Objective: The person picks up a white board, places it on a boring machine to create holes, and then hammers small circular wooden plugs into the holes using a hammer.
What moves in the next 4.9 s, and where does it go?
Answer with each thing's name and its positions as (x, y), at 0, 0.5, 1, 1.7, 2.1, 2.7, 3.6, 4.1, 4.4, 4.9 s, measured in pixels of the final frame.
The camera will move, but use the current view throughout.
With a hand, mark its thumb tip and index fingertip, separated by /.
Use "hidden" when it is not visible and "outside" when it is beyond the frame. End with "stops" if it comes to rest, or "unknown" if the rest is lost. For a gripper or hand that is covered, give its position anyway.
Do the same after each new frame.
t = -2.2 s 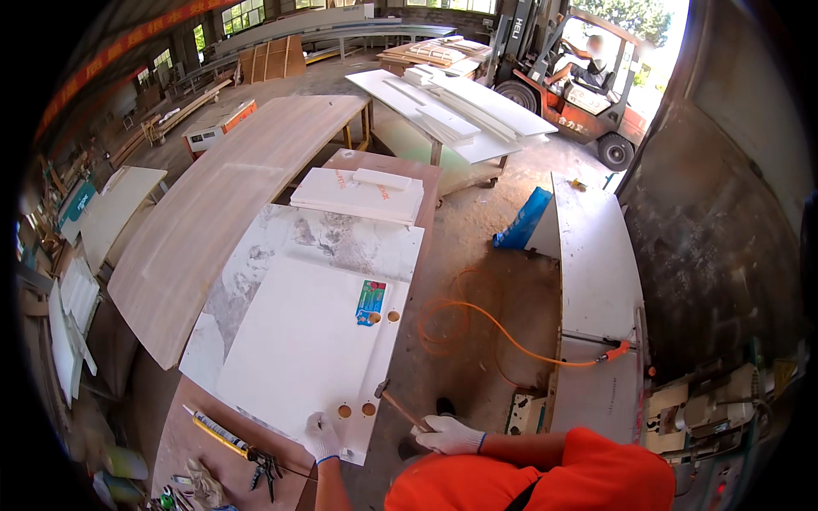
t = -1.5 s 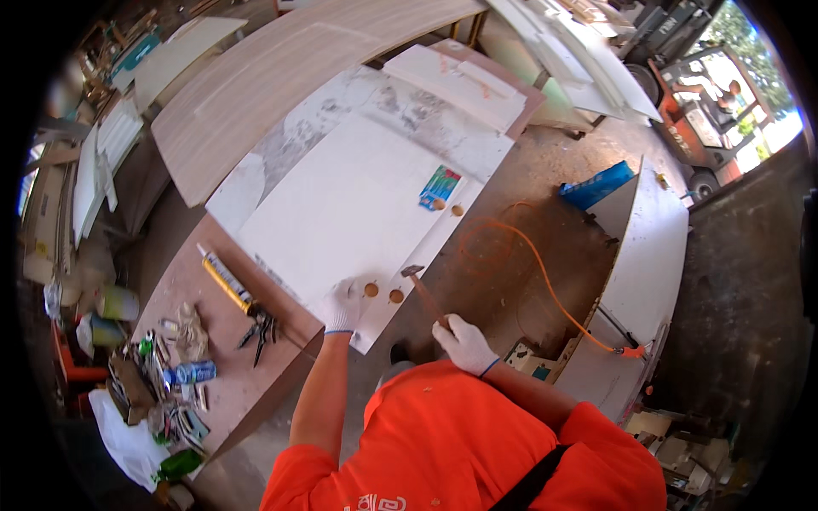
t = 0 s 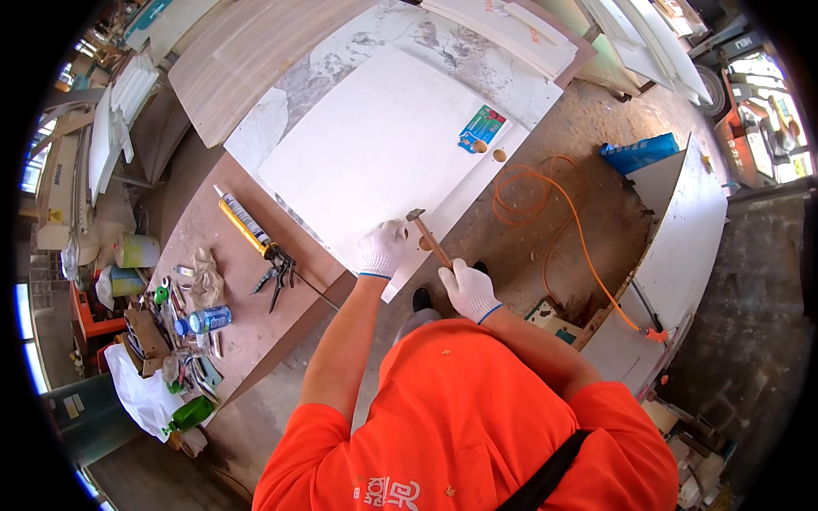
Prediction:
small metal nail: (401, 234) hidden hidden hidden hidden hidden hidden hidden (384, 248) (387, 244)
left hand: (400, 227)/(399, 225) (401, 228)/(398, 226) (395, 227)/(393, 226) (400, 230)/(390, 226) (391, 233)/(381, 234) (380, 242)/(377, 244) (377, 244)/(376, 246) (378, 244)/(377, 245) (389, 244)/(388, 243) (391, 239)/(389, 239)

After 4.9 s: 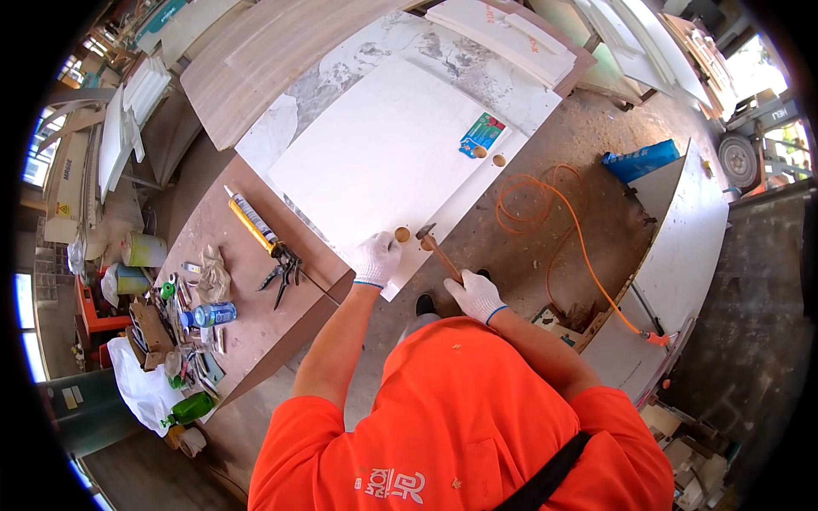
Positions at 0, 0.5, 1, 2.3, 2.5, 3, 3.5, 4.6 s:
wooden-handled hammer: (440, 253) (423, 249) (422, 251) (420, 255) (420, 254) (420, 254) (422, 251) (415, 226)
small metal nail: (390, 245) (391, 246) (391, 246) (388, 246) (389, 245) (390, 245) (364, 231) hidden
left hand: (393, 241)/(391, 241) (394, 241)/(394, 240) (395, 242)/(394, 241) (391, 244)/(389, 240) (391, 244)/(391, 240) (391, 244)/(392, 241) (374, 228)/(375, 226) (382, 231)/(422, 224)
right hand: (448, 282)/(463, 285) (436, 276)/(450, 281) (434, 278)/(450, 283) (430, 279)/(448, 282) (431, 277)/(449, 281) (430, 278)/(448, 281) (430, 277)/(448, 279) (418, 264)/(421, 255)

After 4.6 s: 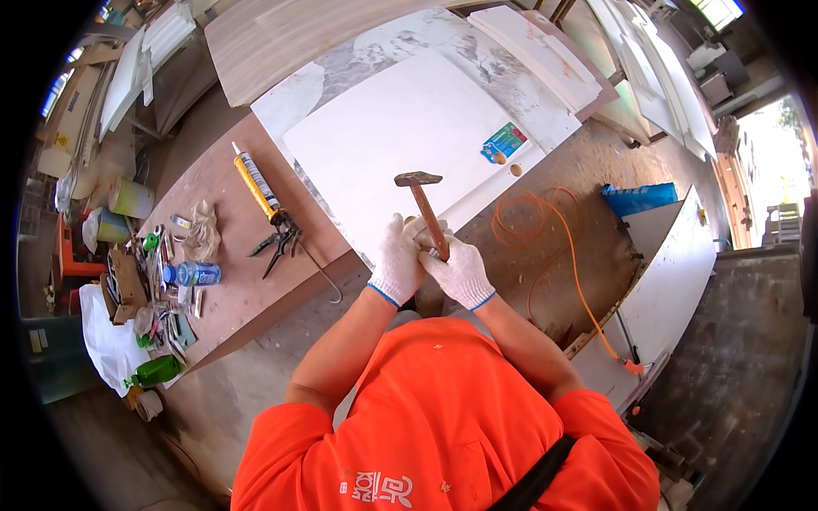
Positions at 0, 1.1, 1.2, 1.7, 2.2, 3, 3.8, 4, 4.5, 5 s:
wooden-handled hammer: (429, 217) (470, 232) (477, 239) (489, 245) (479, 242) (445, 261) (447, 257) (449, 258) (468, 241) (479, 259)
left hand: (397, 216)/(436, 217) (420, 260)/(419, 256) (420, 251)/(417, 250) (417, 248)/(412, 246) (418, 250)/(415, 247) (417, 256)/(411, 240) (417, 257)/(412, 241) (424, 260)/(419, 244) (458, 278)/(457, 270) (425, 236)/(422, 236)
right hand: (426, 256)/(430, 248) (454, 274)/(454, 280) (459, 279)/(460, 283) (474, 280)/(477, 286) (467, 278)/(469, 284) (450, 287)/(463, 292) (450, 284)/(465, 288) (455, 283)/(465, 287) (467, 271)/(465, 278) (475, 286)/(479, 291)

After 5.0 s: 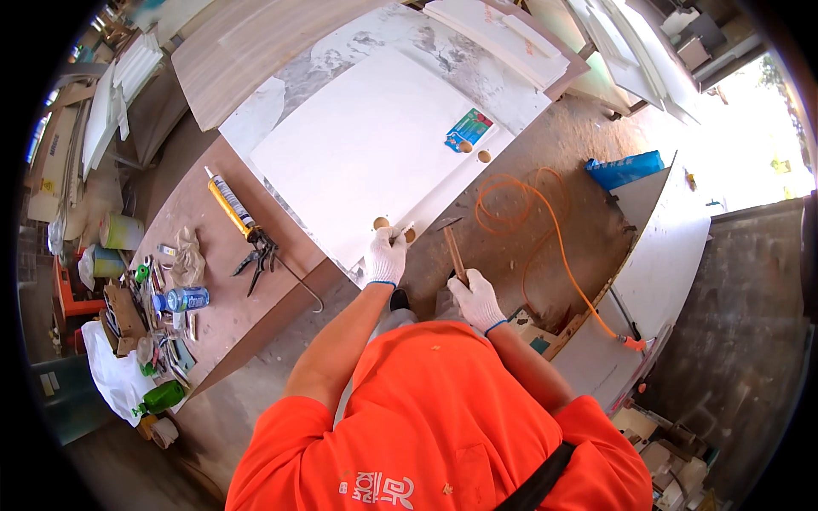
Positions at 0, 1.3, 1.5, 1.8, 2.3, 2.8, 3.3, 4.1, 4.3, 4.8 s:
wooden-handled hammer: (455, 252) (433, 242) (432, 241) (436, 241) (432, 245) (483, 208) (518, 174) (501, 169) stops
small metal nail: (397, 236) (404, 233) (405, 232) (405, 233) (402, 234) hidden hidden (471, 167) (471, 167) hidden
left hand: (399, 234)/(396, 235) (401, 236)/(399, 236) (402, 236)/(399, 237) (402, 236)/(399, 238) (396, 237)/(392, 239) (436, 207)/(433, 205) (469, 167)/(464, 171) (469, 171)/(464, 172) (470, 170)/(465, 171) (462, 180)/(457, 178)
right hand: (454, 280)/(459, 284) (440, 271)/(453, 275) (440, 268)/(453, 274) (438, 269)/(452, 274) (440, 265)/(455, 268) (489, 232)/(500, 237) (528, 193)/(535, 203) (514, 190)/(523, 196) stops

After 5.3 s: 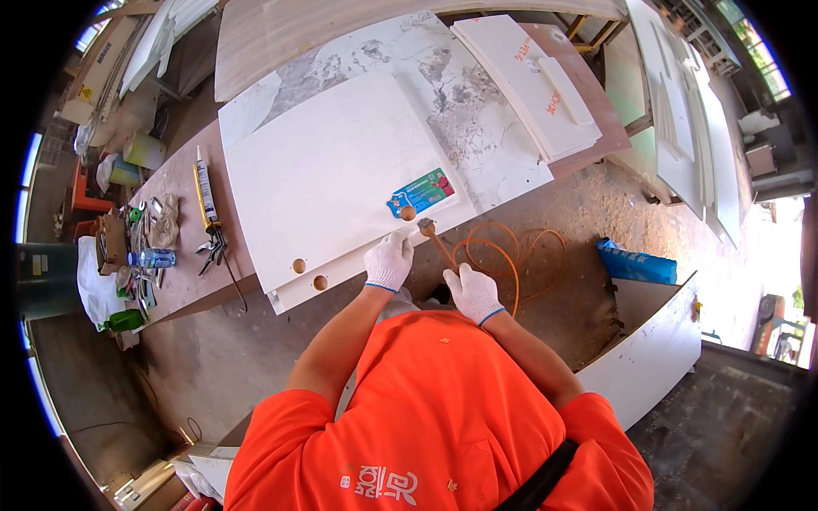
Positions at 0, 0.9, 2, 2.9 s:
wooden-handled hammer: (441, 249) (436, 249) (438, 226) (421, 229)
left hand: (407, 241)/(404, 237) (399, 223)/(397, 220) (399, 217)/(397, 216) (391, 222)/(389, 221)
right hand: (448, 273)/(463, 280) (445, 276)/(460, 279) (445, 252)/(459, 256) (429, 256)/(445, 264)

